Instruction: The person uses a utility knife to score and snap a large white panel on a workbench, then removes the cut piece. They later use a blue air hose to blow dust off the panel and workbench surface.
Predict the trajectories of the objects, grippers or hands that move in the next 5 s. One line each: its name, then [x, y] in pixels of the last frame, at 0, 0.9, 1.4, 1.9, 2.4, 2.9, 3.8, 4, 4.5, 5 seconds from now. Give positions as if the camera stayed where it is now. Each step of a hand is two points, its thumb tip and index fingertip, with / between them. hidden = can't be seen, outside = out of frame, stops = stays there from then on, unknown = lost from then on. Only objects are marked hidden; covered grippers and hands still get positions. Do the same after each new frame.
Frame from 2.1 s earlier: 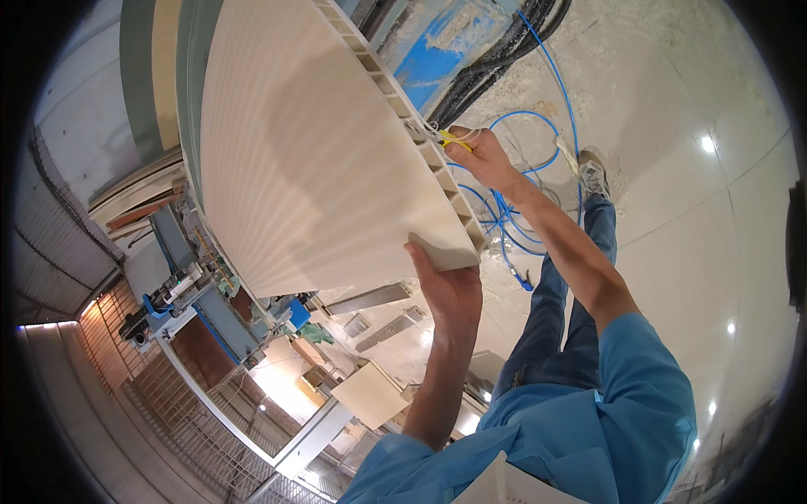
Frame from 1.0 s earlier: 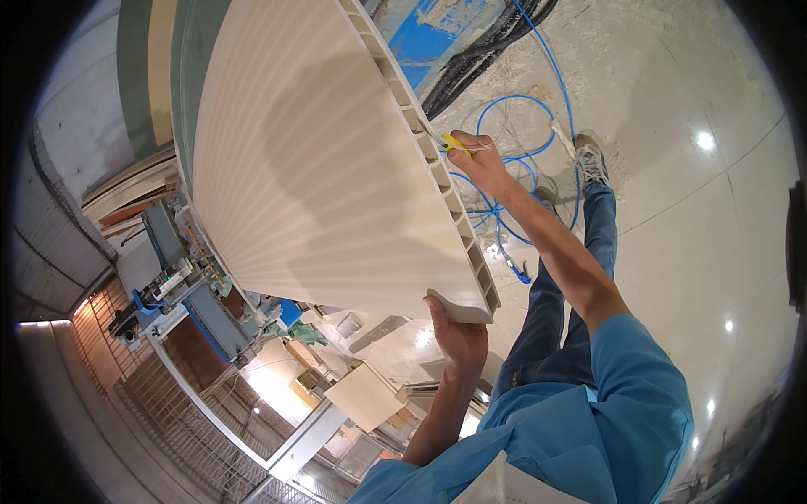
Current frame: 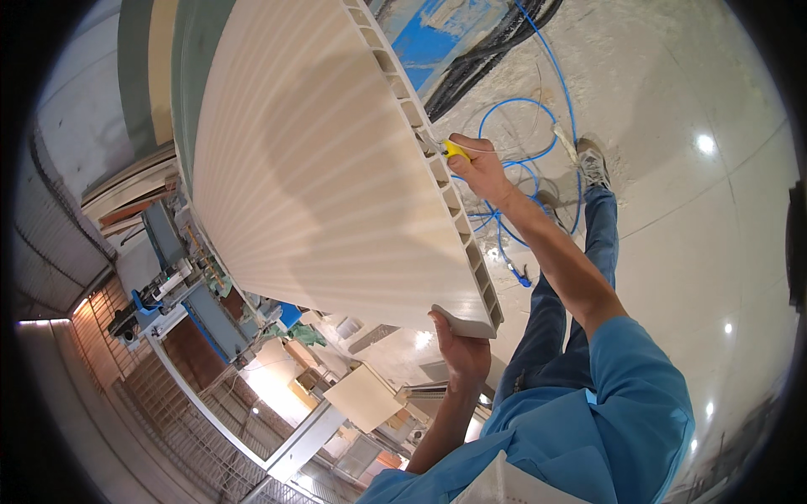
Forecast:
large white hollow-core panel: [325, 179] [317, 170] [327, 188] [331, 191] [333, 195] [332, 195] [327, 186] [327, 185] [328, 182] [330, 188]
yellow utility knife: [453, 150] [423, 84] [450, 137] [450, 151] [452, 156] [450, 156] [442, 132] [434, 108] [413, 51] [401, 12]
left hand: [429, 315]/[451, 294] [431, 321]/[453, 303] [437, 352]/[462, 337] [438, 360]/[460, 345] stops
right hand: [446, 155]/[454, 161] [414, 93]/[424, 95] [442, 146]/[450, 148] [441, 159]/[446, 158] [441, 165]/[449, 164] [437, 159]/[443, 160] [430, 136]/[437, 138] [423, 117]/[431, 121] [402, 61]/[408, 65] [392, 30]/[400, 38]

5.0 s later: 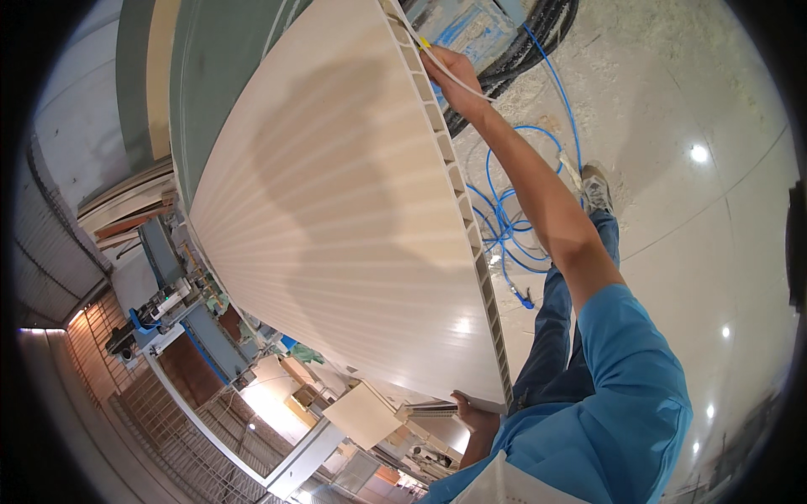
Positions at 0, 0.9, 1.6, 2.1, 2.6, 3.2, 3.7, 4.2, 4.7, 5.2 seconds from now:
large white hollow-core panel: [340, 220] [350, 222] [282, 237] [199, 251] [227, 264] [211, 216] [183, 176] [200, 167] [203, 188] [160, 175]
yellow utility knife: [425, 44] [428, 21] [635, 225] [577, 163] [595, 134] [514, 1] outside outside outside outside
left hand: [451, 395]/[469, 377] [449, 406]/[464, 390] [486, 335]/[514, 316] [489, 255]/[522, 257] [358, 279]/[373, 281] [333, 239]/[348, 240] [264, 170]/[276, 170] [261, 166]/[273, 168] [249, 221]/[250, 239] [252, 220]/[252, 228]
right hand: [416, 64]/[422, 72] [436, 34]/[437, 50] [622, 227]/[626, 242] [573, 176]/[578, 171] [571, 149]/[586, 150] [492, 15]/[511, 20] outside outside outside outside

